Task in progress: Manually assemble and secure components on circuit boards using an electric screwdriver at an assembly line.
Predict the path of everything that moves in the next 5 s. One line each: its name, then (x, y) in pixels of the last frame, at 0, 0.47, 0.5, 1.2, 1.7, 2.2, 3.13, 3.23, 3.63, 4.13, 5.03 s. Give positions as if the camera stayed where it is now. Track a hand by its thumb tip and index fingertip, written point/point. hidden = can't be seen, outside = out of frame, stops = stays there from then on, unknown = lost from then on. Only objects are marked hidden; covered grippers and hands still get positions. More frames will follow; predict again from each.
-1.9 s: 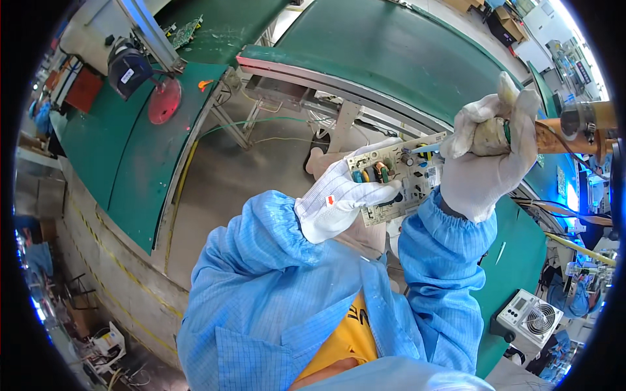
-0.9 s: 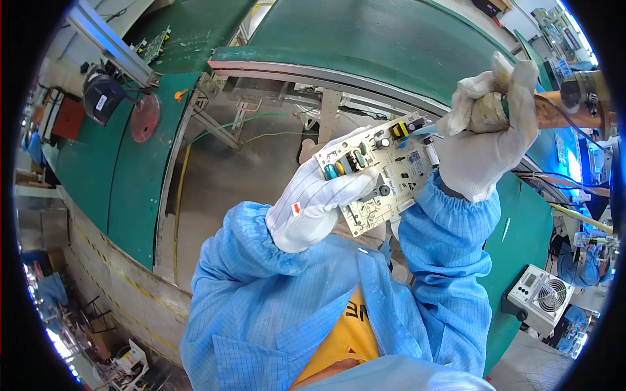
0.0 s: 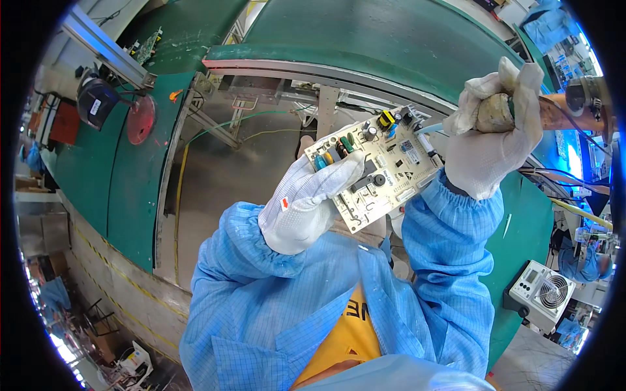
cream and green circuit board: (375, 168) (375, 168) (375, 168) (365, 160) (355, 148) (193, 37) (163, 40) stops
cream and green circuit board: hidden hidden hidden hidden hidden (526, 89) (523, 104) (517, 93) (466, 63) (418, 30) (165, 138)
hanging orange tool with blue tip: (505, 112) (506, 116) (507, 116) (511, 128) (518, 121) (536, 159) (489, 255) (489, 255) (489, 255) (489, 255) (526, 151)
left hand: (342, 163)/(359, 143) (346, 165)/(361, 150) (346, 165)/(360, 150) (334, 151)/(350, 137) (337, 153)/(346, 139) (201, 43)/(187, 29) (231, 40)/(227, 16) (249, 38)/(248, 13) (421, 80)/(446, 48) (407, 44)/(402, 30) (160, 157)/(161, 141)
right hand: (534, 98)/(498, 57) (534, 96)/(492, 65) (534, 98)/(492, 61) (545, 111)/(508, 76) (562, 117)/(523, 75) (560, 142)/(532, 111) (527, 121)/(528, 111) (522, 109)/(521, 105) (473, 82)/(476, 82) (525, 72)/(531, 62) (560, 143)/(546, 101)

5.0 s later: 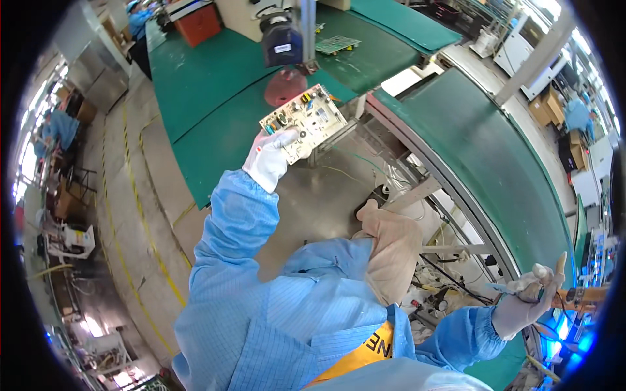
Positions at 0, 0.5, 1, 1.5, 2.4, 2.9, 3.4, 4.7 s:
cream and green circuit board: (304, 122) (284, 112) (279, 109) (283, 95) (452, 218) (462, 265) (459, 264) (464, 257)
hanging orange tool with blue tip: (533, 291) (538, 289) (539, 291) (537, 290) (532, 257) (529, 266) (534, 270) (535, 275)
left hand: (295, 133)/(300, 122) (276, 116)/(284, 113) (270, 112)/(278, 109) (256, 90)/(262, 90) (437, 218)/(445, 214) (449, 276)/(452, 265) (444, 273)/(451, 267) (445, 256)/(452, 248)
right hand: (558, 284)/(563, 257) (559, 285)/(563, 256) (560, 283)/(560, 257) (562, 283)/(559, 258) (560, 247)/(553, 216) (556, 258)/(553, 227) (558, 263)/(549, 232) (561, 270)/(553, 237)

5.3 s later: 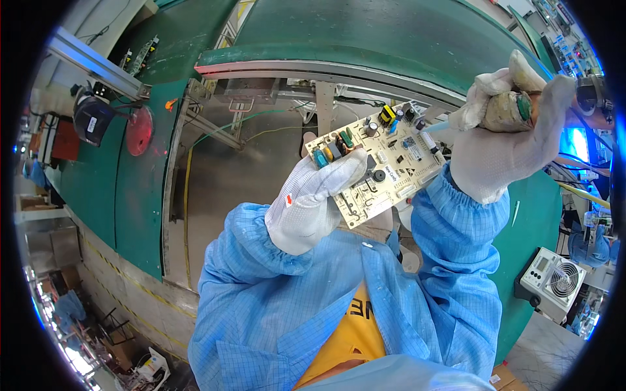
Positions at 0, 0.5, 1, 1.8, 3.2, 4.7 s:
cream and green circuit board: (375, 163) (366, 152) (361, 148) (167, 33) (149, 55) (149, 55)
cream and green circuit board: hidden hidden hidden (557, 101) (550, 111) (460, 45)
hanging orange tool with blue tip: (517, 111) (512, 120) (525, 122) (542, 168) hidden (530, 169)
left hand: (355, 158)/(371, 144) (337, 146)/(350, 133) (337, 149)/(349, 136) (175, 44)/(165, 40) (381, 50)/(372, 34) (425, 60)/(427, 18)
right hand: (559, 104)/(508, 54) (543, 100)/(511, 63) (577, 131)/(530, 66) (537, 118)/(519, 107) (545, 106)/(549, 101) (473, 59)/(472, 44)

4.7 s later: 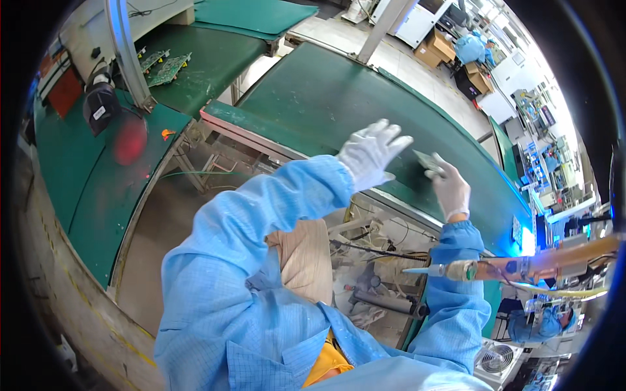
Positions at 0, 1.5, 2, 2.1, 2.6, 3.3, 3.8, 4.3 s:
cream and green circuit board: (426, 161) (118, 177) (117, 165) (116, 162) (153, 173) (334, 263) (336, 267) (323, 268)
hanging orange tool with blue tip: (465, 271) (478, 234) (478, 230) (476, 228) (464, 228) (449, 222) (453, 228) (459, 226)
left hand: (392, 171)/(406, 136) (116, 173)/(123, 164) (107, 164)/(113, 154) (107, 163)/(113, 153) (149, 175)/(158, 157) (330, 274)/(339, 238) (332, 277)/(341, 241) (317, 274)/(329, 245)
right hand: (435, 174)/(438, 161) (495, 236)/(478, 210) (494, 231)/(480, 199) (491, 229)/(480, 199) (484, 232)/(483, 191) (472, 222)/(444, 183) (463, 230)/(445, 191) (475, 234)/(459, 200)

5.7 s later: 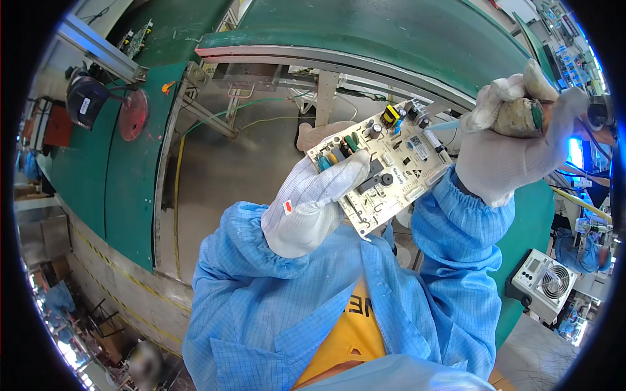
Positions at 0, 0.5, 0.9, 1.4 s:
cream and green circuit board: (380, 167) (373, 156) (371, 152) (274, 55)
hanging orange tool with blue tip: (528, 117) (526, 128) (531, 123) (542, 139)
left hand: (358, 159)/(373, 141) (341, 148)/(360, 138) (338, 144)/(359, 135) (267, 64)/(281, 32)
right hand: (565, 108)/(527, 69) (553, 109)/(530, 77) (570, 116)/(532, 75) (576, 152)/(557, 97)

